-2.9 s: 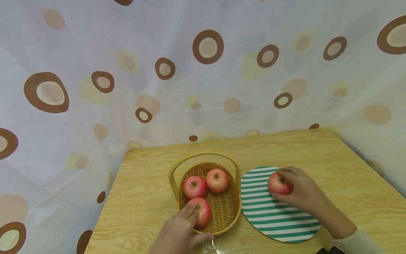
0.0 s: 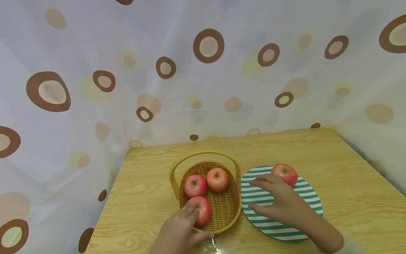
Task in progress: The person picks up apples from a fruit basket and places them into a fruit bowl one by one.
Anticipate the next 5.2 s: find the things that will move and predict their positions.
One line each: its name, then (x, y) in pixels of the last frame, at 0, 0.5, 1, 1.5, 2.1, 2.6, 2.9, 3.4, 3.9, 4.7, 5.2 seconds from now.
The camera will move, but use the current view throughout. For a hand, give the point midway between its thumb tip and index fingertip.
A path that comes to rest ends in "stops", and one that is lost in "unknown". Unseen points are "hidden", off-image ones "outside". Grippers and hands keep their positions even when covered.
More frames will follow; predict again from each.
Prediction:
red apple: (199, 211) (199, 211) (199, 211) (199, 211) (199, 211) (199, 211) (199, 211) (204, 210) (207, 208) (210, 207) (213, 206)
right hand: (251, 194) (237, 202) (222, 207) (212, 209) (205, 207) (201, 208) (198, 210) (202, 209) (208, 206) (210, 203) (213, 202)

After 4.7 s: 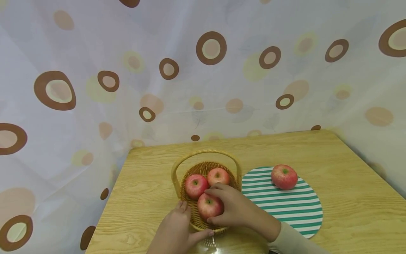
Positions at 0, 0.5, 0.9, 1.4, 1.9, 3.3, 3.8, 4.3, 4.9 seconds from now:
red apple: (211, 206) (214, 205) (218, 205) (226, 203) (236, 202) (257, 193) (256, 190) (255, 187) (256, 183)
right hand: (211, 203) (213, 201) (218, 202) (225, 201) (235, 199) (256, 190) (253, 187) (253, 184) (254, 181)

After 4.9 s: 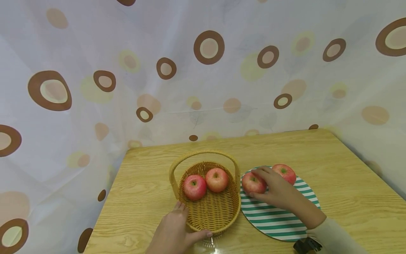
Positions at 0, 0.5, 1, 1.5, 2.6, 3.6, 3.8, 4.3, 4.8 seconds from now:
right hand: (252, 180) (254, 179) (253, 180) (250, 186) (242, 196) (219, 204) (214, 203) (205, 199) (202, 195)

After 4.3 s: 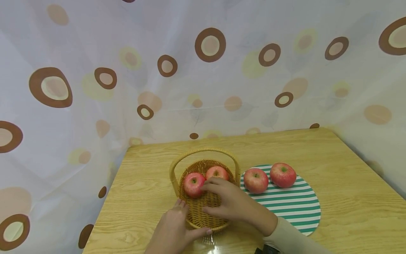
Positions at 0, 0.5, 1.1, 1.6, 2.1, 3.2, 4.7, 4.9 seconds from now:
right hand: (206, 197) (202, 192) (197, 190) (195, 185) (193, 185) (193, 185) (198, 187) (199, 189)

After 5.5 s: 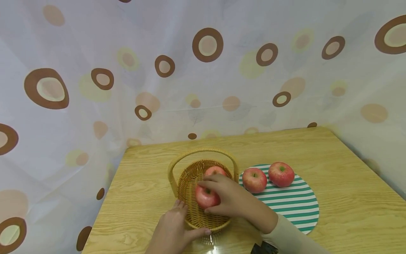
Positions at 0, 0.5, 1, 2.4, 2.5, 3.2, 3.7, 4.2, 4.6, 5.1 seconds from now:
red apple: (208, 195) (215, 200) (222, 200) (248, 197) (252, 197) (274, 195) (283, 196) (290, 196) (294, 196) (297, 197)
right hand: (207, 194) (212, 198) (220, 199) (244, 197) (247, 196) (268, 194) (277, 195) (282, 195) (286, 194) (289, 194)

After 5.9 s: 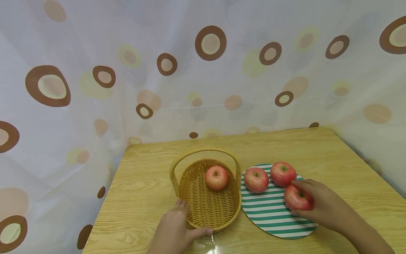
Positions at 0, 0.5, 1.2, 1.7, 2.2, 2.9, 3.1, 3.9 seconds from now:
right hand: (290, 195) (291, 196) (290, 195) (289, 195) (283, 196) (264, 199) (256, 200) (227, 205)

